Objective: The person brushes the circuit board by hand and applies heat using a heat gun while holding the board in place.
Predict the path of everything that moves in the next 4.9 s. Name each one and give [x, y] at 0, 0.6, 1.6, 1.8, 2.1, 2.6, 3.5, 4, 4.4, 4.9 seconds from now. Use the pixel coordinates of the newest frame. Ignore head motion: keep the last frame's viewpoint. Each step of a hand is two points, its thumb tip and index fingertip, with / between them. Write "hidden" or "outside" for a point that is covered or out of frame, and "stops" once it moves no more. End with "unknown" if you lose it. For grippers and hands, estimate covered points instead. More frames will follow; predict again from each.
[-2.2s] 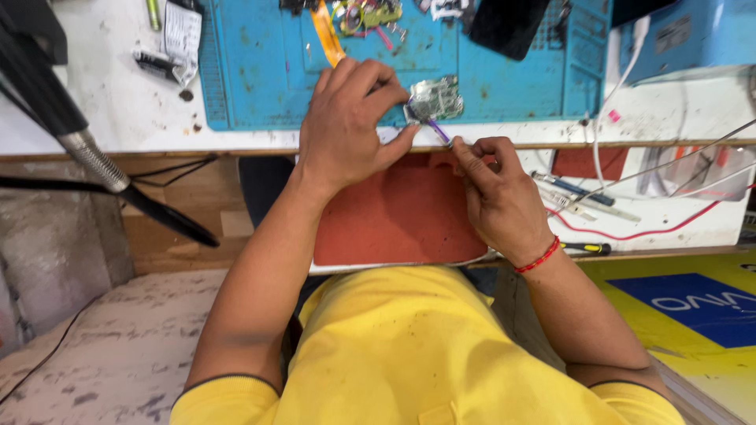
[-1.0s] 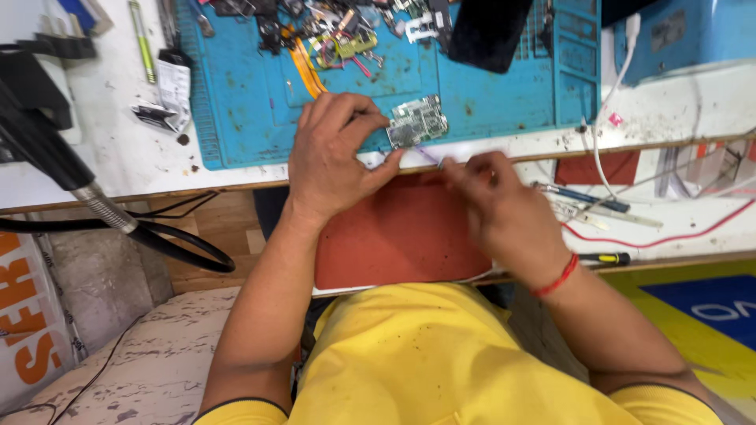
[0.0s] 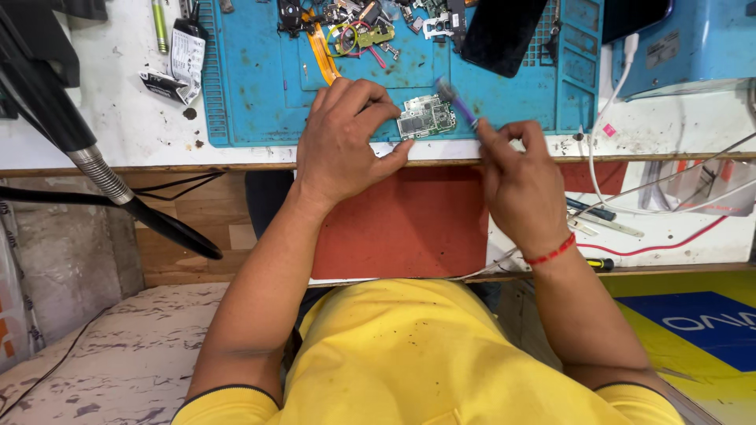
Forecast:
purple toothbrush: [467, 113] [431, 155] [431, 144] [426, 150] [451, 144] [442, 150] [433, 160] [429, 148] [438, 132] [441, 146]
right hand: [485, 155]/[479, 121] [469, 192]/[448, 164] [463, 186]/[440, 151] [450, 190]/[439, 158] [471, 178]/[461, 150] [477, 189]/[454, 156] [469, 199]/[444, 158] [464, 188]/[440, 149] [468, 177]/[449, 141] [457, 182]/[449, 152]

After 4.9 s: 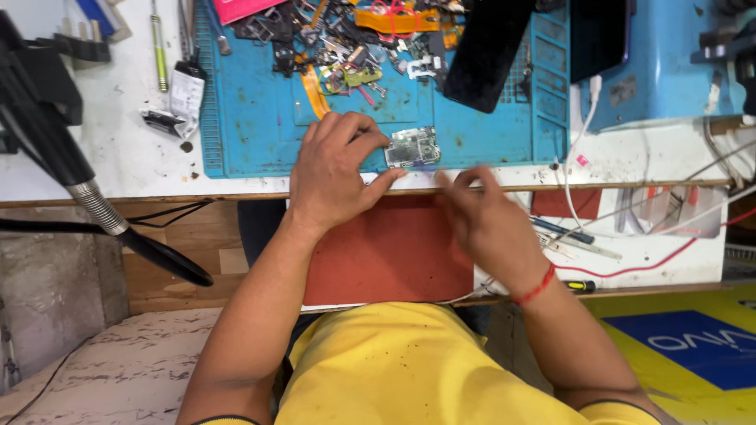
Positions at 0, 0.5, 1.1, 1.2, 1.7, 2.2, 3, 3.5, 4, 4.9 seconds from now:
purple toothbrush: [430, 171] [426, 178] [438, 178] [448, 168] [440, 169] [436, 183] [455, 140] [440, 163] [421, 165] [428, 179]
right hand: [445, 205]/[438, 177] [447, 214]/[437, 182] [457, 210]/[448, 182] [453, 200]/[452, 169] [452, 207]/[448, 176] [461, 222]/[449, 191] [478, 183]/[466, 144] [451, 207]/[444, 167] [461, 200]/[433, 169] [462, 225]/[438, 185]

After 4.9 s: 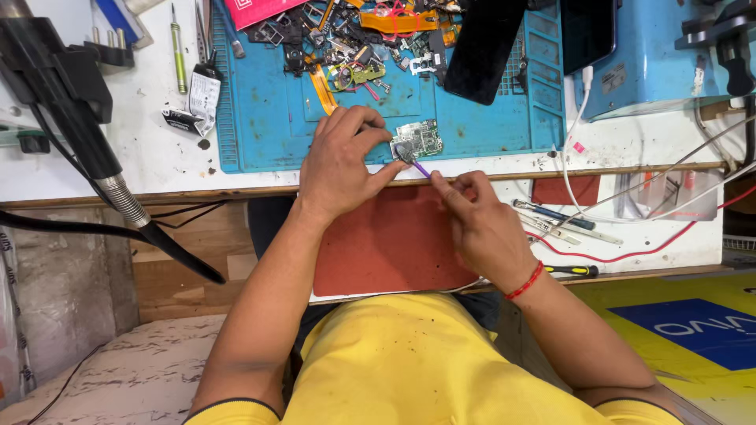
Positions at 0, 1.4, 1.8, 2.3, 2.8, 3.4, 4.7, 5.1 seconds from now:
purple toothbrush: [424, 171] [421, 170] [453, 141] [425, 153] [437, 157] [428, 155] [449, 144] [434, 154]
left hand: [402, 168]/[388, 142] [394, 166]/[388, 138] [398, 166]/[388, 142] [399, 163]/[388, 138] [403, 169]/[390, 139] [403, 169]/[385, 142] [405, 170]/[392, 144] [435, 189]/[424, 160]
right hand: [457, 214]/[434, 176] [450, 209]/[432, 176] [465, 183]/[459, 149] [447, 191]/[432, 159] [454, 200]/[442, 166] [451, 195]/[440, 162] [465, 184]/[459, 148] [451, 189]/[440, 158]

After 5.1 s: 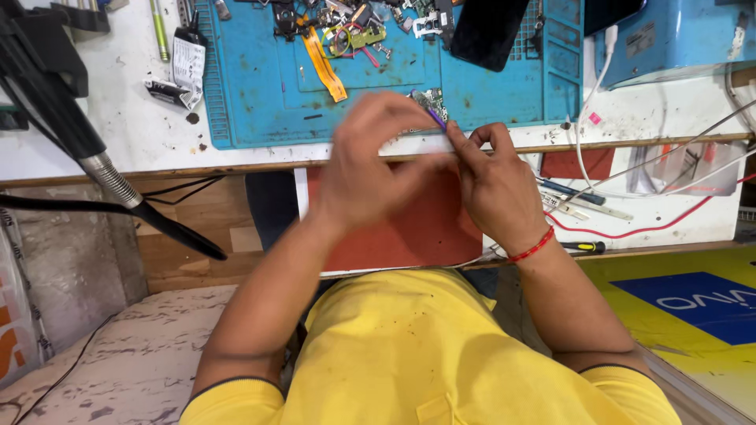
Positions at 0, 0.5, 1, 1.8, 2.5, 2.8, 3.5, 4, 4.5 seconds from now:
purple toothbrush: [441, 122] [444, 123] [476, 141] [448, 119] [446, 125] [448, 118] [462, 112] [451, 125] [437, 135]
left hand: [441, 158]/[430, 126] [511, 288]/[497, 239] [477, 290]/[461, 244] [410, 132]/[389, 100] [588, 299]/[591, 257] [590, 319]/[588, 270] [421, 134]/[407, 90] [419, 121]/[402, 90] [418, 133]/[399, 103]
right hand: [458, 160]/[447, 126] [465, 161]/[451, 128] [501, 175]/[487, 148] [467, 157]/[456, 125] [465, 160]/[452, 130] [469, 155]/[457, 124] [483, 157]/[468, 113] [474, 170]/[460, 131] [466, 178]/[445, 141]

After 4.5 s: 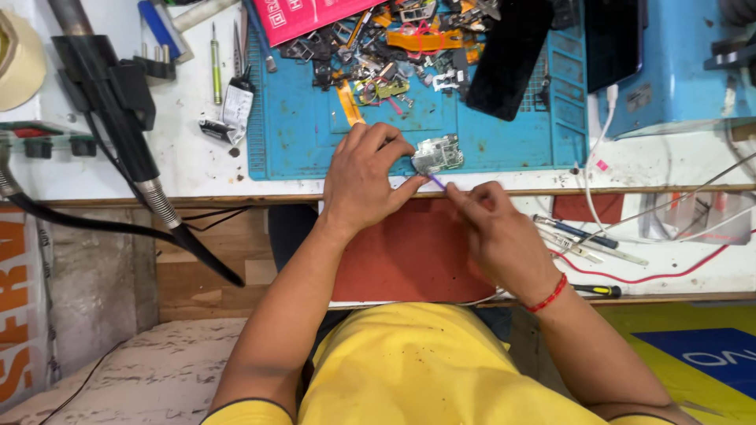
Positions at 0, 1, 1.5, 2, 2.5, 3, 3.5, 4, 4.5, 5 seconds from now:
purple toothbrush: [441, 183] [478, 162] [458, 168] [444, 180] [446, 189] [448, 185] [456, 176] [456, 158] [479, 168] [467, 163]
right hand: [468, 223]/[448, 188] [491, 197]/[483, 165] [482, 215]/[463, 176] [479, 220]/[457, 182] [472, 230]/[455, 194] [470, 228]/[458, 194] [475, 213]/[462, 181] [477, 186]/[462, 159] [495, 204]/[486, 172] [487, 201]/[476, 168]

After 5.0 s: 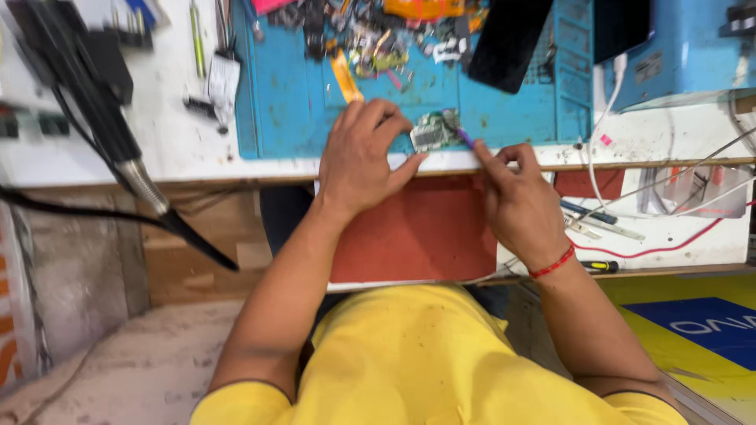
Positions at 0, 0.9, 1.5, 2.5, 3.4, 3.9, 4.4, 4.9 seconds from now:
purple toothbrush: [467, 139] [473, 135] [441, 166] [441, 154] [444, 163] [442, 165] [446, 158] [463, 199]
left hand: [422, 162]/[408, 134] [428, 165]/[414, 135] [422, 158]/[409, 131] [423, 162]/[407, 123] [423, 159]/[410, 132] [422, 162]/[408, 133] [420, 164]/[404, 134] [407, 161]/[385, 121]
right hand: [487, 178]/[477, 144] [493, 170]/[482, 138] [470, 201]/[450, 168] [465, 188]/[451, 157] [466, 203]/[452, 167] [462, 206]/[453, 171] [468, 189]/[451, 158] [485, 220]/[476, 199]

